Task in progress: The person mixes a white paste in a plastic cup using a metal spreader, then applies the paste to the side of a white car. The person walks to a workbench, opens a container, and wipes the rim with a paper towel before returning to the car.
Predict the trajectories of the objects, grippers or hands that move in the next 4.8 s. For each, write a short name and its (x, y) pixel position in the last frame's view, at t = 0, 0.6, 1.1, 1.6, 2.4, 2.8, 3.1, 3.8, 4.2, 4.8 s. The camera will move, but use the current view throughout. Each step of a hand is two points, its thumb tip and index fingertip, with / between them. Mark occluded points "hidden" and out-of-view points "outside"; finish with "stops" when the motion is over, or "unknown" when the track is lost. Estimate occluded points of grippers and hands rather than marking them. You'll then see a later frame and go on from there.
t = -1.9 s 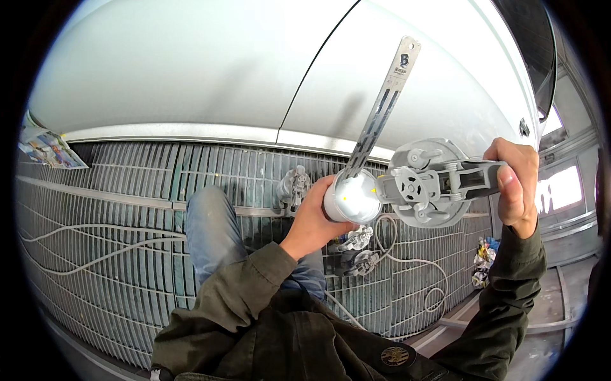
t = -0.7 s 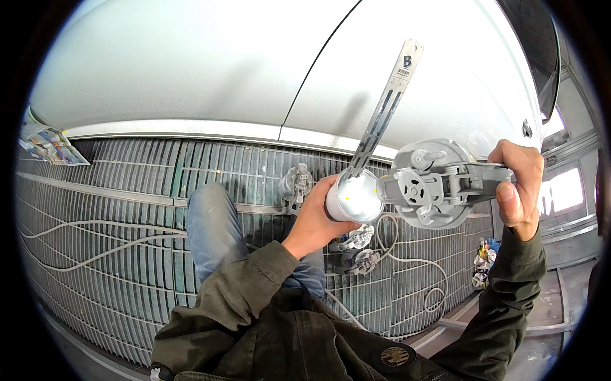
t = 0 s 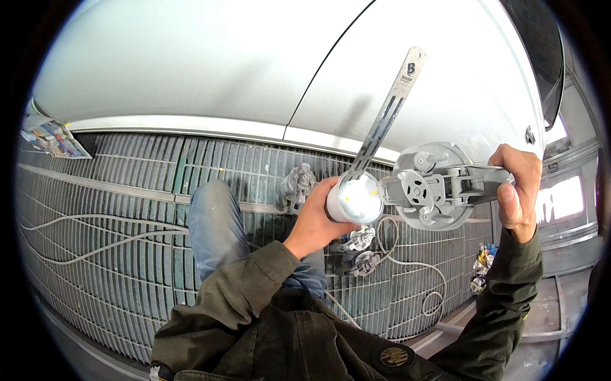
clear plastic cup of white paint: (357, 199) (279, 212) (217, 250) (268, 231) (314, 225) (307, 222) (304, 222) (298, 224) stops
slotted metal mixing stick: (388, 114) (264, 130) (164, 179) (255, 148) (404, 215) (376, 244) (396, 217) (369, 249) (389, 210) (363, 251)
paint can with gray pouring lid: (435, 187) (382, 194) (328, 192) (342, 203) stops
left hand: (358, 228)/(344, 182) (294, 236)/(276, 198) (245, 267)/(224, 235) (280, 259)/(271, 215) (321, 245)/(309, 206) (319, 243)/(301, 206) (310, 242)/(296, 203) (307, 239)/(289, 203) (309, 246)/(296, 207) (309, 240)/(289, 208)
right hand: (498, 188)/(501, 176) (439, 174)/(423, 188) (334, 196)/(331, 203) (353, 180)/(349, 170) (367, 237)/(358, 221) (349, 244)/(338, 231) (355, 231)/(346, 214) (345, 239)/(338, 224) (349, 228)/(346, 216) (338, 252)/(332, 244)

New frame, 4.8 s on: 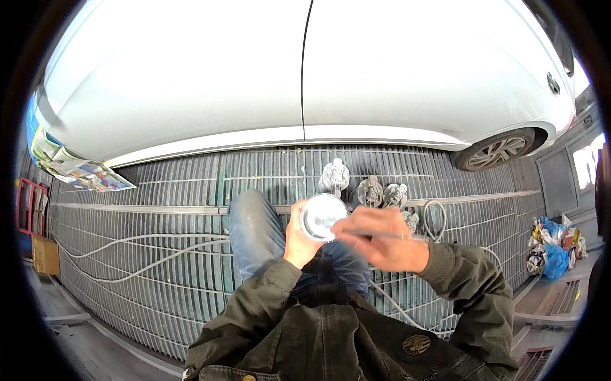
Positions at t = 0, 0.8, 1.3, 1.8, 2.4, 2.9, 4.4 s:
clear plastic cup of white paint: (324, 218) (322, 217) (326, 219) (343, 248) (338, 198) (335, 206) (318, 191)
slotted metal mixing stick: (372, 234) (381, 236) (392, 220) (362, 172) (405, 164) (405, 184) (368, 156)
left hand: (337, 231)/(313, 202) (335, 230)/(314, 201) (337, 246)/(334, 202) (329, 268)/(350, 231) (345, 219)/(326, 182) (346, 218)/(319, 190) (334, 208)/(305, 178)
right hand: (347, 237)/(339, 229) (346, 237)/(338, 230) (355, 238)/(340, 230) (399, 143)/(343, 232) (432, 157)/(384, 182) (448, 181)/(388, 202) (414, 142)/(351, 174)

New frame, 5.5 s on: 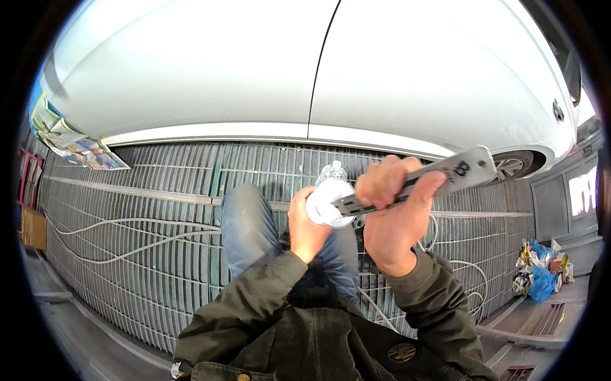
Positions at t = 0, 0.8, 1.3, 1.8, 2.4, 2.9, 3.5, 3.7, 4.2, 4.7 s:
clear plastic cup of white paint: (330, 204) (322, 246) (325, 206) (325, 247) (316, 213) (327, 203) (335, 208) (340, 210) (348, 242) (323, 196)
slotted metal mixing stick: (409, 187) (385, 165) (389, 149) (341, 176) (386, 135) (417, 171) (424, 179) (420, 187) (370, 160) (394, 172)
left hand: (335, 216)/(314, 189) (311, 272)/(334, 238) (337, 227)/(326, 192) (332, 250)/(341, 216) (321, 238)/(320, 196) (335, 226)/(321, 190) (346, 227)/(328, 189) (346, 227)/(331, 191) (336, 271)/(357, 228) (340, 218)/(324, 183)
right hand: (451, 179)/(391, 195) (431, 120)/(367, 215) (410, 127)/(373, 152) (357, 167)/(324, 218) (433, 109)/(360, 166) (471, 172)/(398, 181) (471, 183)/(401, 191) (477, 186)/(404, 198) (410, 119)/(358, 214) (429, 161)/(368, 186)

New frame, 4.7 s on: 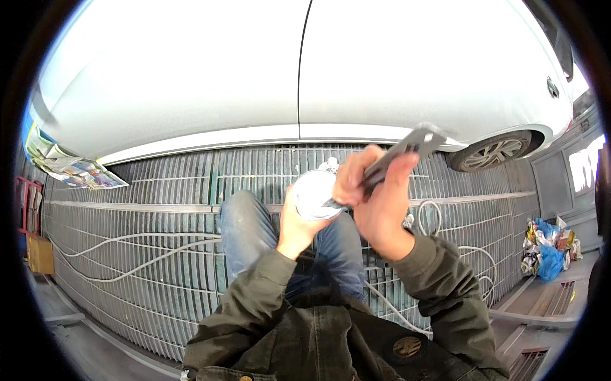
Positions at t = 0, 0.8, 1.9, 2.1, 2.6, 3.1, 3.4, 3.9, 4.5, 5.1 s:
clear plastic cup of white paint: (317, 196) (330, 173) (310, 70) (311, 60) (317, 67) (317, 61) stops
slotted metal mixing stick: (382, 170) (387, 105) outside outside outside outside outside outside outside outside
left hand: (336, 218)/(317, 183) (346, 200)/(327, 158) (331, 102)/(311, 72) (335, 87)/(312, 61) (337, 93)/(315, 70) (338, 83)/(314, 62) stops
right hand: (417, 156)/(358, 185) (396, 76)/(364, 99) outside/(377, 1) outside outside/(375, 11) outside outside outside/(374, 4) outside outside

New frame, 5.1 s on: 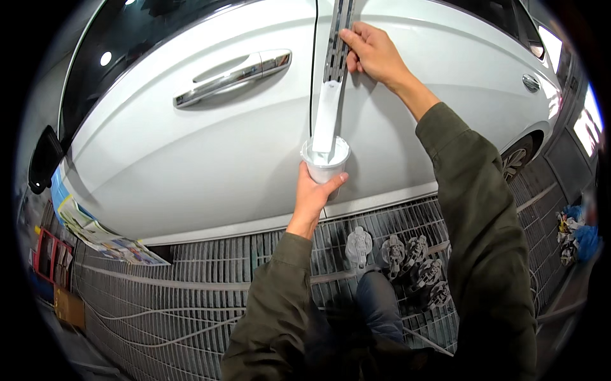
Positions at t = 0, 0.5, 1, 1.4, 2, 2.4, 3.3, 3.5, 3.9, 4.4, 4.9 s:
clear plastic cup of white paint: (326, 159) (323, 222) (309, 283) (306, 280) (294, 275) (299, 274) (300, 276) (293, 275) (299, 278) (316, 289) (312, 282)
slotted metal mixing stick: (334, 69) (349, 171) (327, 248) (300, 259) (288, 268) (304, 269) (299, 255) (301, 274) (317, 266) (325, 261) (341, 245)
left hand: (345, 175)/(322, 156) (339, 241)/(313, 210) (324, 293)/(298, 271) (322, 292)/(299, 268) (312, 284)/(293, 267) (315, 286)/(295, 266) (316, 288)/(295, 264) (311, 285)/(292, 265) (315, 288)/(298, 267) (330, 304)/(308, 272) (333, 289)/(297, 269)
right hand: (340, 32)/(347, 47) (336, 200)/(334, 191) (315, 273)/(303, 266) (293, 272)/(293, 274) (280, 272)/(281, 282) (301, 258)/(295, 274) (289, 253)/(285, 267) (293, 276)/(294, 287) (313, 269)/(307, 282) (332, 260)/(317, 280) (350, 231)/(327, 256)

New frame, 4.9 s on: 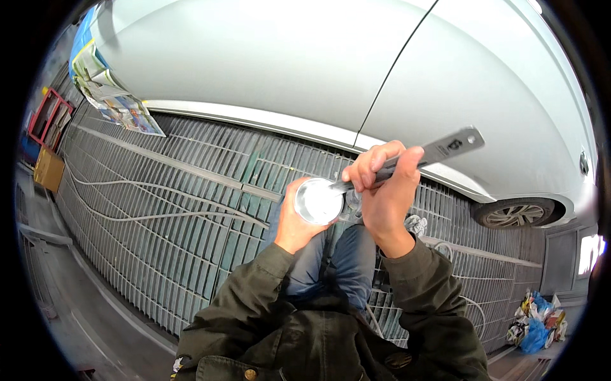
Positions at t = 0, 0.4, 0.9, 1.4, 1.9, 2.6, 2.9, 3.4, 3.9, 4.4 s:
clear plastic cup of white paint: (319, 202) (310, 204) (344, 245) (320, 200) (325, 201) (326, 215) (301, 194) (307, 193) (315, 209) (301, 202)
slotted metal mixing stick: (401, 165) (393, 174) (397, 156) (372, 145) (381, 161) (350, 143) (350, 139) (364, 166) (360, 129) (339, 130)
left hand: (337, 220)/(310, 180) (324, 229)/(303, 179) (318, 276)/(353, 241) (322, 234)/(329, 176) (335, 230)/(324, 167) (310, 244)/(337, 206) (302, 228)/(308, 176) (322, 212)/(296, 169) (322, 239)/(320, 172) (311, 235)/(307, 181)
right hand: (423, 153)/(373, 171) (447, 176)/(364, 195) (457, 109)/(391, 199) (435, 93)/(368, 163) (460, 120)/(385, 170) (425, 102)/(342, 172) (420, 101)/(342, 155) (431, 137)/(353, 177) (442, 94)/(337, 151) (372, 98)/(321, 158)

